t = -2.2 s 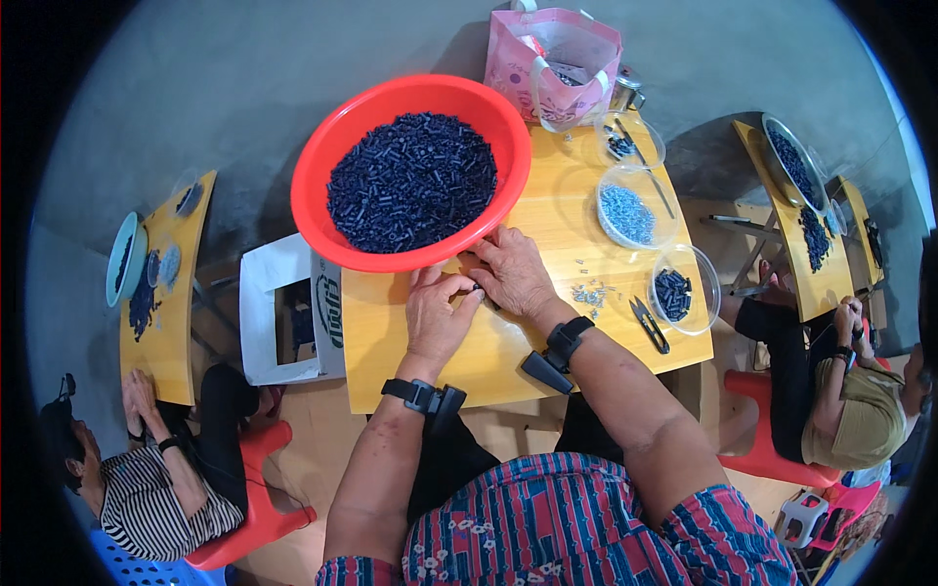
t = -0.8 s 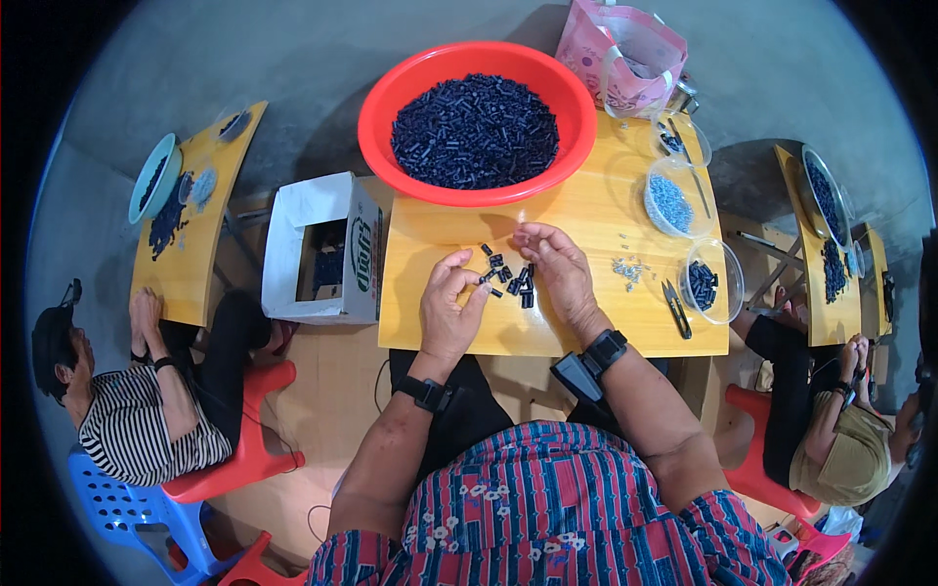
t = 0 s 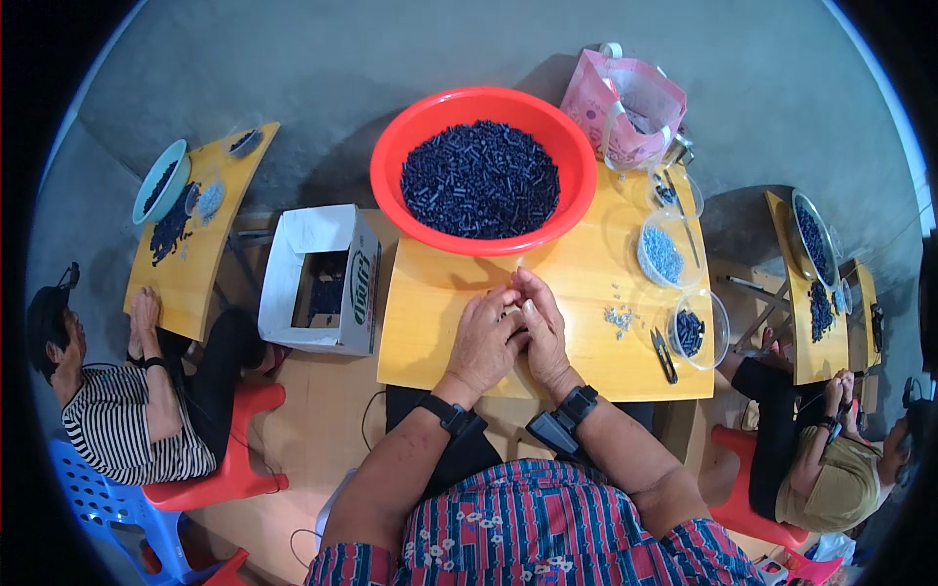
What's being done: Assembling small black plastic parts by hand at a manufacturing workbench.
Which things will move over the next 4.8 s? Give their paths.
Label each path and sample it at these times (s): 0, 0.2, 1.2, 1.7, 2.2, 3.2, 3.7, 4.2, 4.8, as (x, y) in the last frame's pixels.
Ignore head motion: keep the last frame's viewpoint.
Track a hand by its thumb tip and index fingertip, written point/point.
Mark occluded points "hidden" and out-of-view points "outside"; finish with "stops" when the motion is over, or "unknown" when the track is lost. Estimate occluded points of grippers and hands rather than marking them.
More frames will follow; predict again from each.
small bunch of black plastic parts: (511, 315) hidden hidden hidden hidden (528, 346) stops
handful of black plastic parts: hidden hidden (493, 229) (502, 197) (575, 191) (540, 295) (542, 295) (553, 300) (553, 300)
left hand: (523, 335)/(524, 320) (522, 331)/(526, 312) (527, 336)/(525, 321) (526, 335)/(523, 323) (520, 330)/(519, 313) (520, 330)/(518, 319) (522, 330)/(518, 320) (520, 326)/(516, 319) (509, 326)/(504, 318)
right hand: (522, 305)/(520, 273) (508, 324)/(512, 294) (502, 243)/(487, 228) (503, 214)/(498, 206) (557, 207)/(554, 201) (537, 308)/(537, 292) (551, 296)/(550, 277) (573, 287)/(564, 273) (549, 345)/(548, 337)

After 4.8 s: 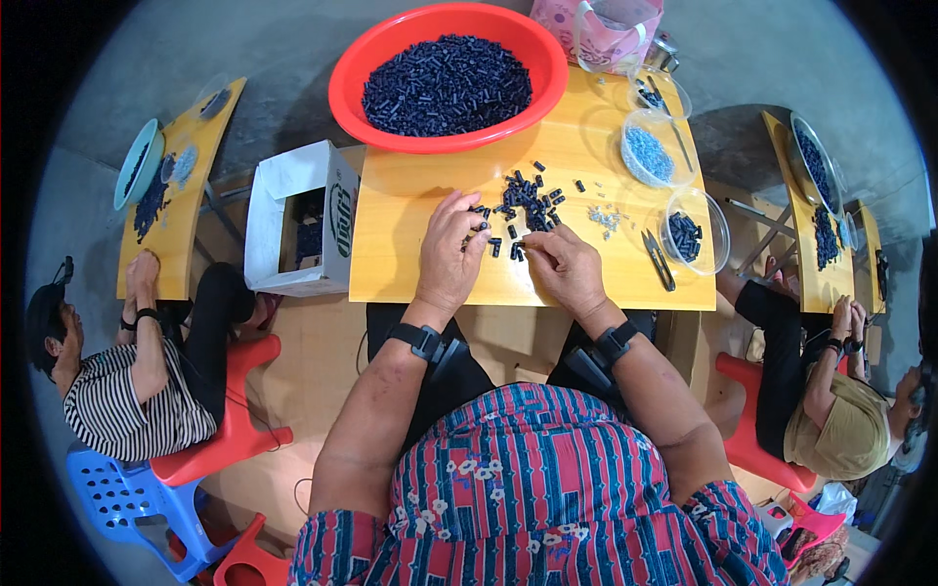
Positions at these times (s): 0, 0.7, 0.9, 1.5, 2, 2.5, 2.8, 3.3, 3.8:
small black plastic piece: (484, 227) (488, 250) (492, 256) (519, 269) (525, 271) (525, 268) (527, 266) (532, 271) (532, 273)
small black plastic tube: (520, 245) (520, 250) (525, 253) (532, 266) (533, 271) stops
left hand: (487, 233)/(480, 224) (488, 256)/(485, 249) (492, 261)/(489, 253) (518, 276)/(513, 271) (524, 277)/(519, 271) (528, 276)/(518, 269) (526, 275)/(518, 268) (531, 281)/(524, 276) (532, 282)/(525, 277)
right hand: (533, 253)/(531, 244) (529, 258)/(530, 251) (534, 259)/(535, 255) (538, 270)/(542, 264) (537, 276)/(540, 268) (538, 273)/(534, 261) (536, 273)/(533, 264) (547, 267)/(542, 262) (544, 268)/(541, 263)

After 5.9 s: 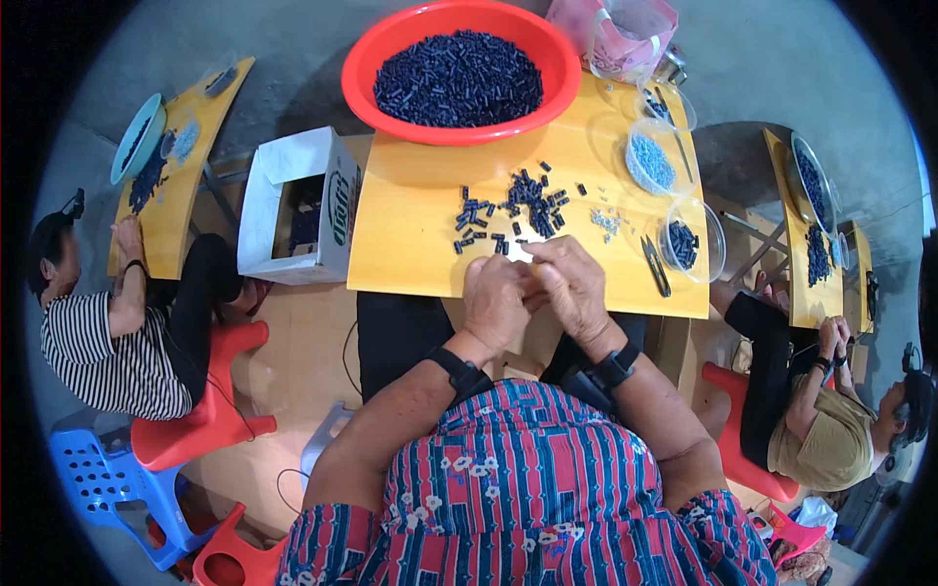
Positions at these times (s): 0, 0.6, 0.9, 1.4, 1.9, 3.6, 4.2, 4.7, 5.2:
small black plastic tube: (457, 248) (457, 248) (457, 248) (457, 248) (457, 248) (457, 248) (457, 248) (448, 255) (502, 270)
left hand: (543, 291)/(538, 288) (543, 310)/(539, 286) (541, 305)/(537, 284) (545, 297)/(545, 292) (536, 276)/(535, 270) (524, 301)/(525, 299) (459, 260)/(447, 238) (444, 259)/(443, 244) (495, 275)/(486, 241)
right hand: (544, 268)/(533, 246) (483, 318)/(484, 254) (480, 325)/(483, 257) (552, 261)/(538, 240) (551, 278)/(545, 265) (559, 270)/(553, 262) (564, 274)/(560, 261) (558, 277)/(556, 266) (556, 282)/(553, 269)

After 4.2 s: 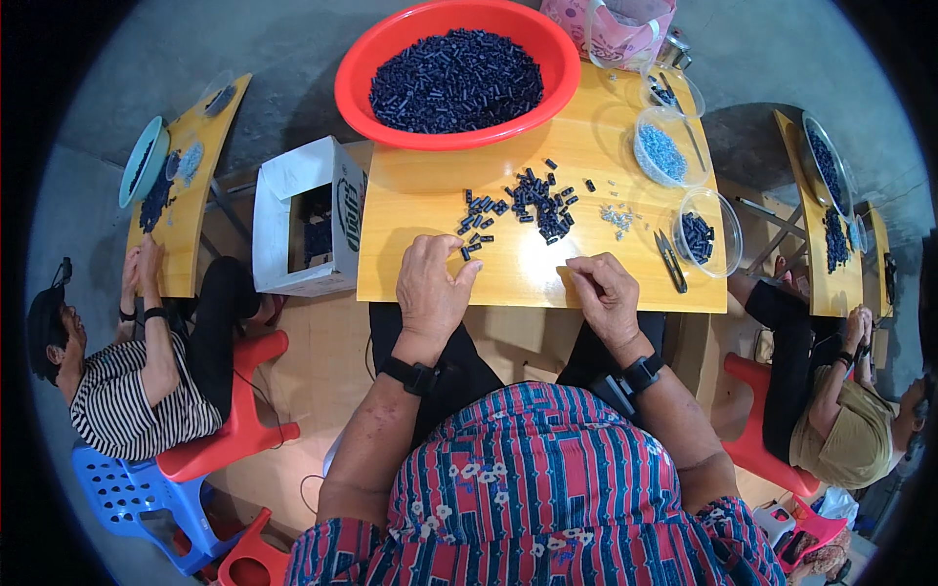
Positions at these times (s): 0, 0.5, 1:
small black plastic tube: (465, 253) (456, 264) (510, 278)
left hand: (469, 267)/(455, 245) (454, 266)/(452, 252) (505, 281)/(494, 248)

